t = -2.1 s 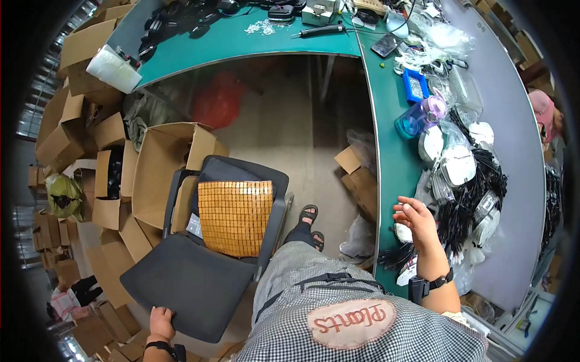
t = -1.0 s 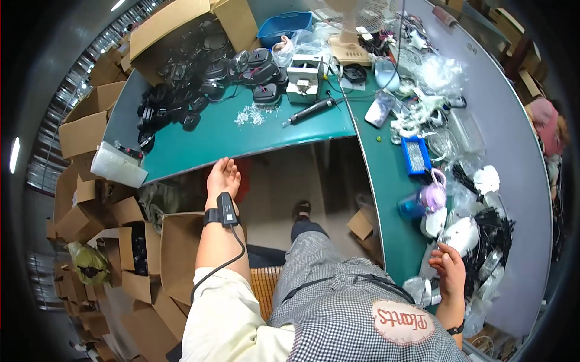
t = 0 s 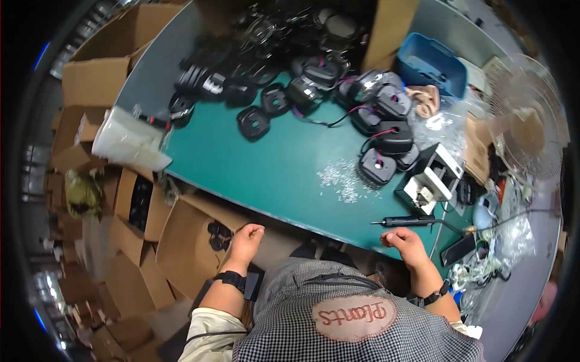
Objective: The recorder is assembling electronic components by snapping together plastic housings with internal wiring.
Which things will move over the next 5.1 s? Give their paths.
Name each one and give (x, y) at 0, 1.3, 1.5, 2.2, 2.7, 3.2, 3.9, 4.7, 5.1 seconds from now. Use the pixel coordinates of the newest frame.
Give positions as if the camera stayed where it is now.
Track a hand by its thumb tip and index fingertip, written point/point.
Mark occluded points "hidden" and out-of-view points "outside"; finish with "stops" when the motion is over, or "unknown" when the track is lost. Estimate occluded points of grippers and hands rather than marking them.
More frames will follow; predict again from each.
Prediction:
black plastic housing shell: (253, 123) (253, 123) (257, 127) (255, 128) (255, 128) (255, 128) (255, 128) (240, 129) (230, 139)
black plastic housing shell: (275, 100) (275, 100) (275, 100) (275, 100) (275, 100) (275, 100) (275, 100) (272, 94) (275, 126)
left hand: (262, 230)/(262, 229) (252, 146)/(253, 140) (261, 138)/(261, 128) (255, 112)/(258, 114) (218, 86)/(224, 87) (57, 79)/(70, 63) (246, 150)/(251, 135) (235, 139)/(234, 133) (225, 140)/(223, 139)
right hand: (388, 236)/(384, 236) (332, 160)/(331, 159) (316, 135)/(316, 132) (220, 139)/(214, 122) (98, 201)/(102, 198) (66, 191)/(61, 169) (308, 141)/(309, 136) (267, 111)/(266, 98) (273, 137)/(276, 132)

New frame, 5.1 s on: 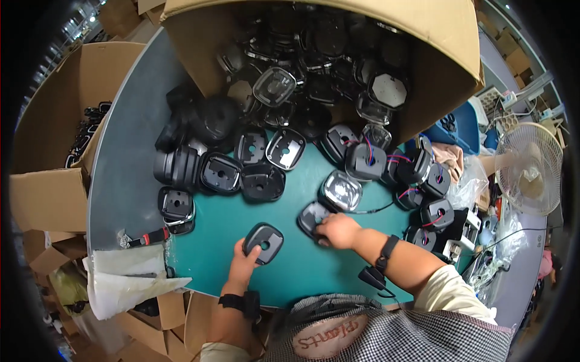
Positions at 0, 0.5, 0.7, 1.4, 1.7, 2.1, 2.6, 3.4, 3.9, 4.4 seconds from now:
black plastic housing shell: (263, 243) (274, 243) (269, 246) hidden hidden hidden hidden (267, 279) (275, 280) (273, 279)
black plastic housing shell: (315, 221) (327, 230) stops
clear lamp lens with silver back and wires: (274, 86) (273, 89) (268, 96) hidden hidden hidden hidden (359, 281) (349, 275) (356, 273)
left hand: (259, 247)/(248, 239) (271, 251)/(261, 242) (265, 253)/(255, 244) (329, 232)/(325, 219) (396, 248)/(393, 234) (454, 272)/(453, 261) (473, 273)/(474, 267) (243, 283)/(250, 260) (253, 281)/(255, 263) (251, 280)/(252, 264)
right hand: (322, 238)/(321, 229) (276, 84)/(283, 60) (268, 100)/(275, 76) (382, 267)/(398, 251) (422, 293)/(441, 280) (444, 309)/(462, 293) (439, 321)/(455, 297) (361, 298)/(366, 286) (349, 296)/(350, 280) (332, 288)/(330, 282)

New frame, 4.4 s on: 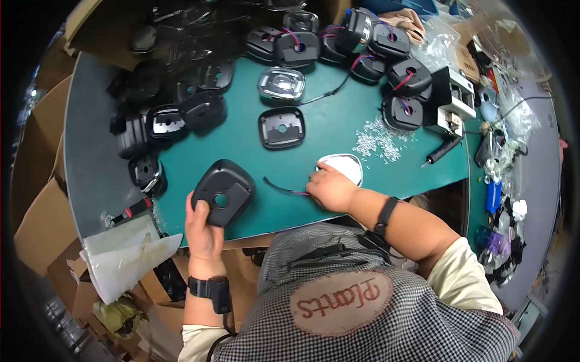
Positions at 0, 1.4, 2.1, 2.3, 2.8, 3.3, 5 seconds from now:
black plastic housing shell: (223, 193) (322, 165) (338, 184) (333, 188) (332, 185) (349, 202) (391, 178)
clear lamp lens with silver back and wires: (341, 171) (349, 172) (344, 163) (344, 163) (338, 164) (363, 155) (401, 150)
left hand: (200, 200)/(203, 186) (298, 149)/(316, 149) (331, 176)/(331, 170) (332, 185)/(326, 174) (328, 183)/(316, 166) (339, 222)/(349, 188) (401, 221)/(363, 138)
right hand: (317, 195)/(315, 189) (335, 187)/(327, 182) (348, 198)/(344, 173) (362, 208)/(361, 199) (349, 172)/(351, 161) (388, 141)/(365, 143) (440, 155)/(404, 138)

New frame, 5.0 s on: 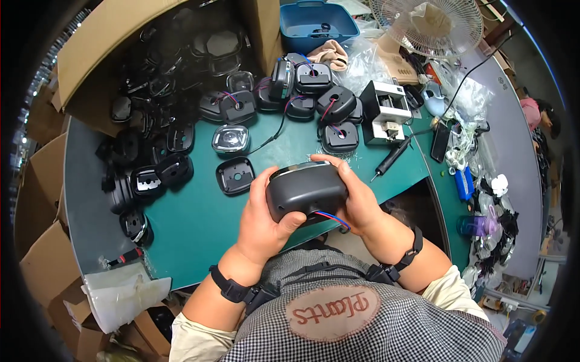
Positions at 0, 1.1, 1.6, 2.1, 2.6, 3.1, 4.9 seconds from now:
black plastic housing shell: (306, 193) (319, 212) (311, 193) (298, 171) (298, 150) (287, 145) (287, 145)
clear lamp lens with silver back and wires: (302, 167) (317, 187) (309, 174) (300, 184) hidden hidden hidden
black lamp with clear lens and cable: (231, 140) (231, 140) (231, 140) (231, 140) (231, 140) (227, 142) (273, 184)
left hand: (307, 221)/(272, 167) (329, 246)/(281, 184) (309, 217)/(287, 185) (244, 222)/(241, 217) (228, 148)/(211, 147) (228, 137)/(220, 145) (250, 83)/(233, 76)
right hand: (343, 160)/(313, 157) (331, 241)/(336, 166) (317, 214)/(324, 170) (299, 168)/(306, 156) (306, 153)/(316, 137) (299, 145)/(304, 128) (325, 187)/(326, 177)

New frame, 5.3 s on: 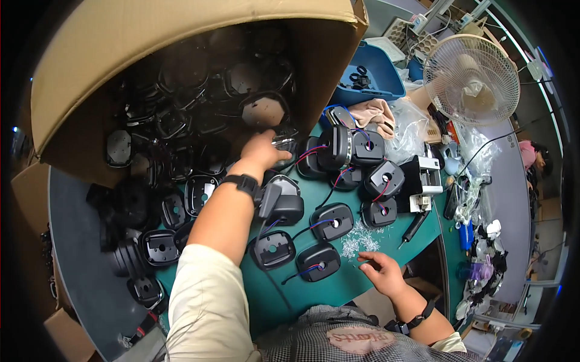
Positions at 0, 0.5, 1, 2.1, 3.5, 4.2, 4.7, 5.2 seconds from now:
black plastic housing shell: (274, 250) (274, 250) (274, 250) (276, 240) (255, 303) (258, 310) (276, 327) (302, 326)
clear lamp lens with silver back and wires: (282, 148) (312, 263) (270, 304) (256, 317) (234, 295) (238, 302) (254, 308) (299, 306)
left hand: (289, 159)/(275, 141) (304, 281)/(314, 276) (264, 322)/(265, 312) (235, 307)/(247, 298) (248, 309)/(245, 300) (258, 320)/(243, 305) (280, 345)/(253, 320) (304, 356)/(264, 329)
right hand: (362, 267)/(362, 255) (349, 270)/(327, 231) (328, 307)/(319, 307) (268, 263)/(271, 244) (275, 301)/(268, 297) (242, 292)/(241, 289) (287, 285)/(255, 304) (334, 273)/(289, 285)

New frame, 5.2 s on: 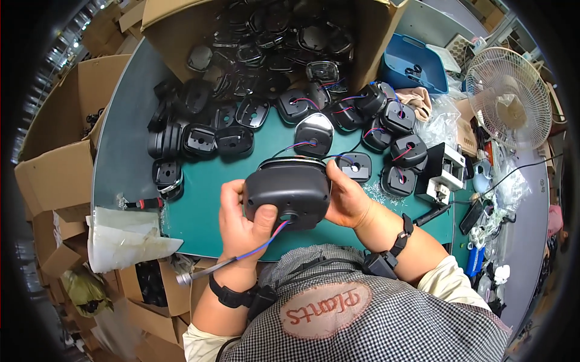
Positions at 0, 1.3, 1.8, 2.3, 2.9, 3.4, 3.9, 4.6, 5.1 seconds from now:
black plastic housing shell: (286, 195) (298, 207) (282, 193) (267, 189) (271, 194) stops
clear lamp lens with silver back and wires: (292, 165) (294, 179) hidden hidden hidden hidden hidden hidden hidden
black housing shell with threaded wires: (295, 106) (295, 106) (295, 106) (295, 106) (295, 108) (274, 157) (285, 169) (301, 178) (301, 178)
clear lamp lens with silver back and wires: hidden hidden hidden hidden hidden (307, 98) (307, 98) (306, 108) (285, 105)
left hand: (273, 208)/(253, 187) (314, 234)/(266, 178) (287, 210)/(268, 185) (261, 204)/(249, 192) (240, 152)/(236, 145) (265, 158)/(251, 150) (286, 170)/(268, 164) (274, 156)/(264, 151) (280, 111)/(278, 104)
right hand: (332, 156)/(291, 163) (314, 236)/(313, 155) (291, 207)/(297, 176) (273, 186)/(281, 169) (303, 108)/(310, 110) (283, 170)/(284, 168) (301, 180)/(300, 174) (302, 109)/(320, 92) (296, 118)/(301, 117)

